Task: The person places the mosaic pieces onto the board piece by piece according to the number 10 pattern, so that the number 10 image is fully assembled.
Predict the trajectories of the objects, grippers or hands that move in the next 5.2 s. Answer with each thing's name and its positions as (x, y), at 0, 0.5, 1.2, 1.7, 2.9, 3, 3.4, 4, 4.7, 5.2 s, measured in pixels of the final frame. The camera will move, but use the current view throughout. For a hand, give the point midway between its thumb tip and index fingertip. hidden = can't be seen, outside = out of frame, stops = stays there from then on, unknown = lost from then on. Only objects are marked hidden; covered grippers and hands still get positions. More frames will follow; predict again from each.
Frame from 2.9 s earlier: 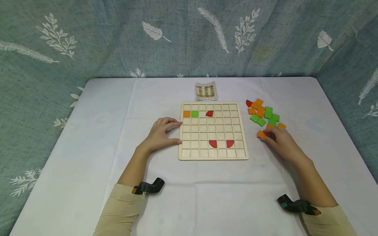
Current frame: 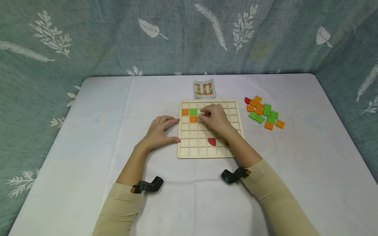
orange square tile: (269, 125) (269, 125) (269, 125) (269, 125) hidden hidden (268, 126) (267, 129) (258, 130) (239, 120)
right hand: (192, 115) (201, 110) (202, 110) (205, 110) (251, 120) (255, 121) (262, 127) (260, 130) (251, 130) (231, 121)

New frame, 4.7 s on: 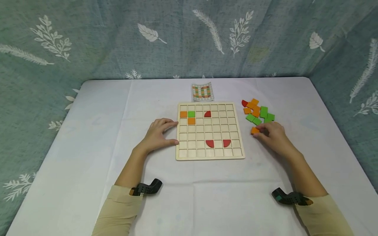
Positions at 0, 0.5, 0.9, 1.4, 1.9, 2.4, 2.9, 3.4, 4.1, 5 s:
orange square tile: (255, 131) (236, 121) (224, 116) (215, 114) stops
orange square tile: (277, 126) (277, 126) (277, 126) (277, 126) (277, 126) (277, 126) hidden hidden (276, 127) (262, 133)
right hand: (248, 131) (229, 123) (216, 117) (208, 114) (208, 113) (220, 113) (240, 116) (264, 121) (269, 128) (255, 134)

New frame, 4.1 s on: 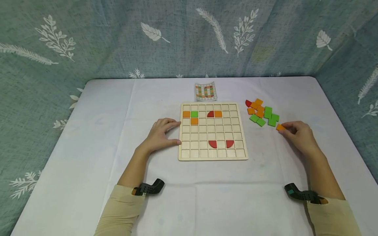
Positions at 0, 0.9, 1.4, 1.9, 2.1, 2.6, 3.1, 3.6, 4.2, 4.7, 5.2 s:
orange square tile: (281, 128) (265, 133) (253, 135) (235, 140) (229, 140) (221, 143) stops
green square tile: (261, 122) (261, 122) (261, 122) (261, 122) (261, 122) (261, 122) (261, 122) (261, 122) (261, 122) (259, 122) (245, 122)
right hand: (273, 128) (258, 135) (245, 138) (229, 141) (222, 141) (214, 144) (215, 143) (231, 129) (250, 121) (253, 123) (239, 122)

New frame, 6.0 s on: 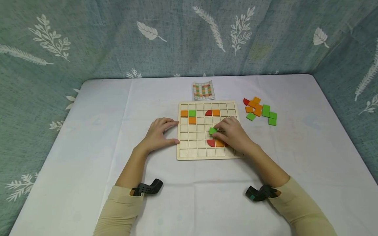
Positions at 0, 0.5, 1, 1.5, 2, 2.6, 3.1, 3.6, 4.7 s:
green square tile: (251, 117) (251, 117) (251, 117) (251, 117) (250, 118) (241, 120) (228, 132) stops
right hand: (207, 132) (204, 135) (214, 125) (237, 118) (243, 119) (234, 121) (221, 133) (223, 130) (241, 111)

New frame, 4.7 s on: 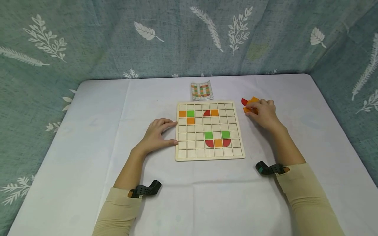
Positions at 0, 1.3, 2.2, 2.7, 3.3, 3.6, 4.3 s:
orange square tile: (247, 110) (216, 118) (208, 127) stops
orange square tile: (256, 113) (256, 113) (256, 113) (256, 113) (256, 113) (256, 112) (242, 118)
right hand: (239, 111) (207, 120) (199, 128) (214, 120) (243, 113) (250, 114) (236, 120)

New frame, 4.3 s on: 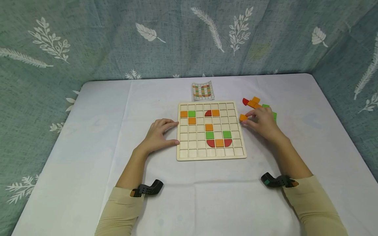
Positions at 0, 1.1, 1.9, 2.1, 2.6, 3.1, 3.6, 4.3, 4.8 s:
orange square tile: (243, 118) (226, 126) stops
green square tile: (272, 122) (272, 122) (272, 122) (272, 121) (267, 124) (247, 124) (221, 128) (192, 135) (192, 136)
right hand: (238, 120) (222, 126) (257, 121) (264, 122) (259, 124) (240, 126) (213, 129) (184, 135) (184, 136)

